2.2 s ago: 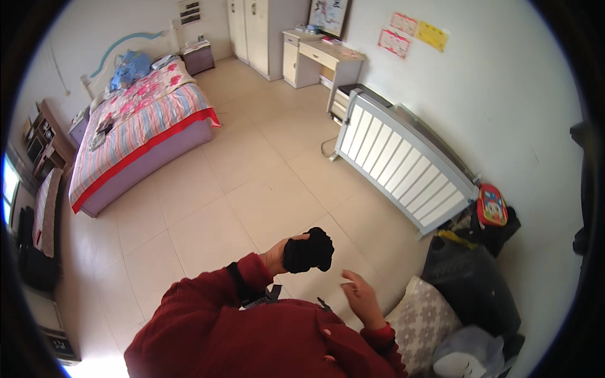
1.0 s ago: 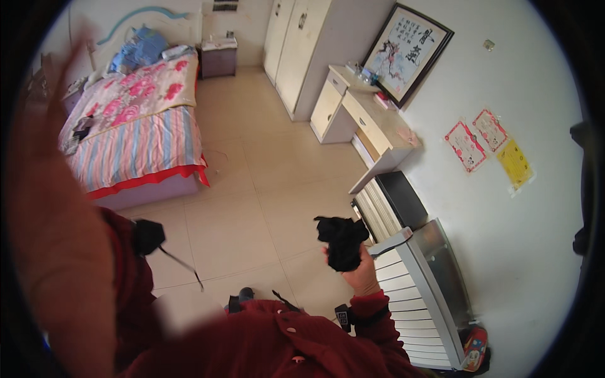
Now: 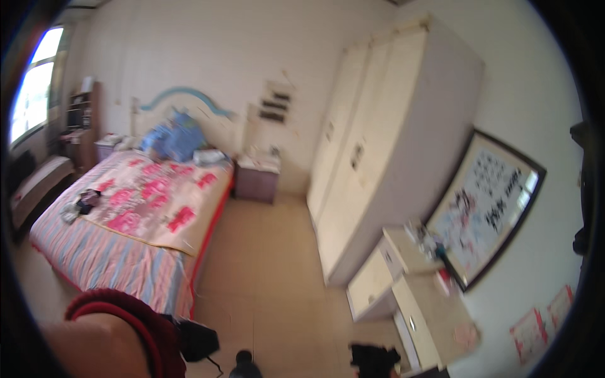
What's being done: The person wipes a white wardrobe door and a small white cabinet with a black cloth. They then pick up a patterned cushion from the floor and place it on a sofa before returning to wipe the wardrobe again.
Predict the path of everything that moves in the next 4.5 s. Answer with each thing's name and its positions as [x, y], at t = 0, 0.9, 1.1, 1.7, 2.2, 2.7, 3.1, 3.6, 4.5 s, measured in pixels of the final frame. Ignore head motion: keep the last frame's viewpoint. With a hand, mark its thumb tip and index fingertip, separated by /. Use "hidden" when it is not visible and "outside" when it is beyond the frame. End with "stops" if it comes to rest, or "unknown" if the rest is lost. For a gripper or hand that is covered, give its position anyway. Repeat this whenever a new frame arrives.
black cloth: [374, 359] [364, 237] [364, 213] [395, 124] [377, 166] [389, 129] [379, 145] [376, 136] [375, 129]
left hand: [193, 300]/[161, 196] [295, 203]/[299, 195] [294, 207]/[297, 204] [290, 184]/[293, 182] [294, 176]/[298, 176] [306, 171]/[310, 171] [320, 168]/[323, 167] [343, 142]/[347, 134] [354, 166]/[361, 160]
right hand: [389, 349]/[366, 343] [374, 234]/[365, 229] [373, 208]/[367, 207] [395, 135]/[393, 123] [380, 167]/[379, 163] [384, 138]/[386, 130] [377, 149]/[378, 145] [373, 141]/[375, 135] [374, 132]/[374, 129]

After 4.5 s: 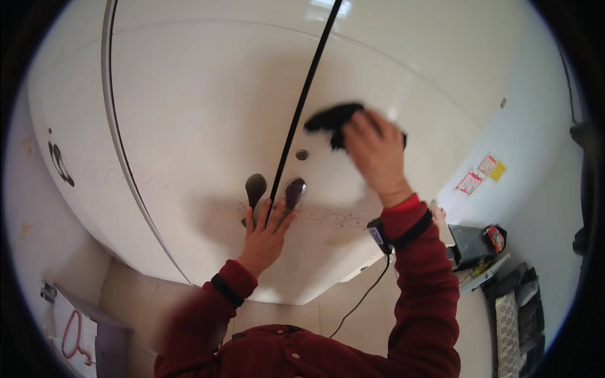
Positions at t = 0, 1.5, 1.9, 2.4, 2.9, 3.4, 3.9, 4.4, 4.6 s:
black cloth: [350, 127] [333, 110] [464, 57] outside [494, 86] [388, 34] [345, 6] [145, 10] [118, 25]
left hand: [279, 234]/[293, 213] [278, 237]/[292, 214] [276, 236]/[291, 215] [275, 243]/[290, 220] [258, 241]/[264, 213] [256, 235]/[260, 213] [258, 238]/[267, 217] [175, 217]/[181, 195] [142, 215]/[144, 192]
right hand: [351, 140]/[346, 125] [332, 126]/[330, 107] [457, 73]/[469, 61] outside [483, 77]/[492, 77] [385, 53]/[386, 30] [331, 15]/outside [135, 22]/[137, 13] [107, 35]/[109, 25]

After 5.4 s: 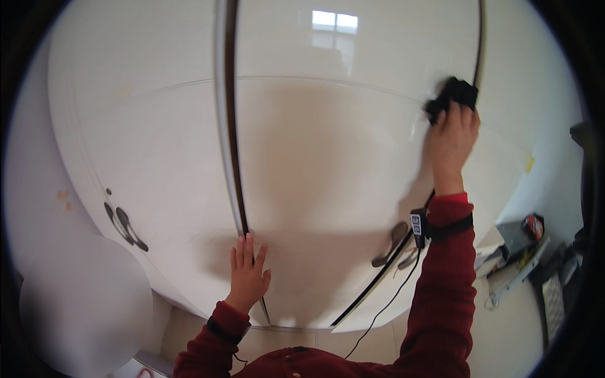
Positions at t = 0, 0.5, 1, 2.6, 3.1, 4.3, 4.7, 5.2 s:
black cloth: [452, 101] [447, 96] [403, 67] [393, 149] [308, 220] [350, 228] [298, 248] [362, 257]
left hand: [266, 271]/[264, 246] [253, 262]/[248, 239] [239, 270]/[240, 247] [249, 258]/[251, 234] [246, 260]/[251, 235] [249, 249]/[261, 231] [248, 243]/[264, 231] [246, 247]/[258, 231]
right hand: [444, 113]/[452, 98] [437, 100]/[447, 89] [396, 73]/[400, 66] [385, 161]/[395, 152] [296, 232]/[302, 227] [331, 237]/[346, 227] [285, 252]/[303, 241] [344, 263]/[365, 253]

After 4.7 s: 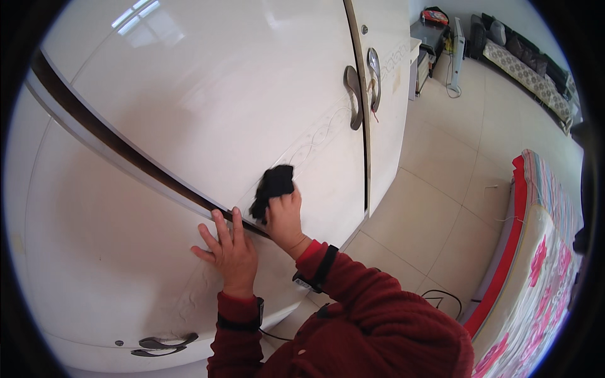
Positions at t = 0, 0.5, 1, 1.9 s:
black cloth: [273, 191] [327, 143] [351, 146] [356, 140]
right hand: [269, 206]/[270, 181] [318, 162]/[325, 137] [343, 157]/[351, 140] [349, 147]/[356, 128]

